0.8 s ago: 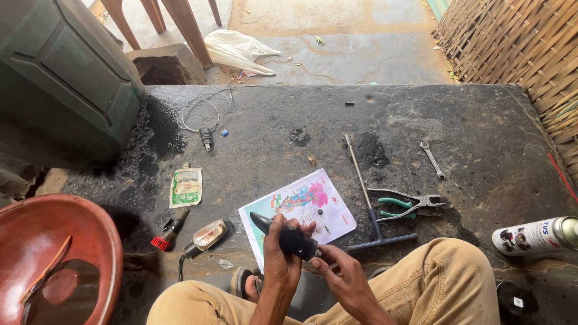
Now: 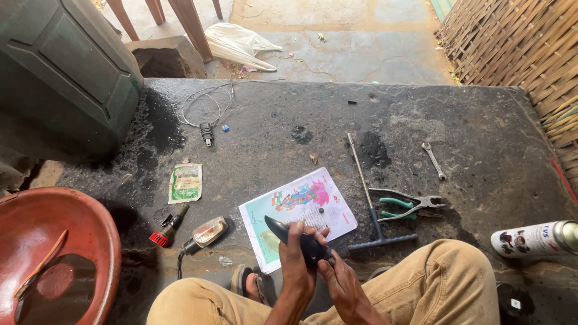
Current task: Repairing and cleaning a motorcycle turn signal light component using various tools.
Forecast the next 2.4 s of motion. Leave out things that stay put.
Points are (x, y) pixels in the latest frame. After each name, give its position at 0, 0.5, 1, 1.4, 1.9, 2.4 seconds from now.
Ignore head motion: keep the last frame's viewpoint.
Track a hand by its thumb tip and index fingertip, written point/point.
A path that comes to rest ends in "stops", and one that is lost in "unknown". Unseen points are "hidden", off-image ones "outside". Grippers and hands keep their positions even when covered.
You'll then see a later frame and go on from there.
black turn signal housing: (303, 242) (282, 237) (266, 236) (251, 234) (272, 228) (267, 237)
small screw: (328, 232) (328, 232) (328, 232) (328, 232) (332, 233) (319, 242)
left hand: (297, 223)/(302, 230) (259, 212)/(286, 218) (238, 217)/(268, 218) (219, 216)/(251, 210) (250, 211)/(269, 208) (254, 230)/(263, 198)
right hand: (323, 259)/(317, 260) (369, 229)/(341, 242) (344, 221)/(343, 212) (331, 221)/(333, 210) (337, 225)/(337, 224) (332, 243)/(323, 239)

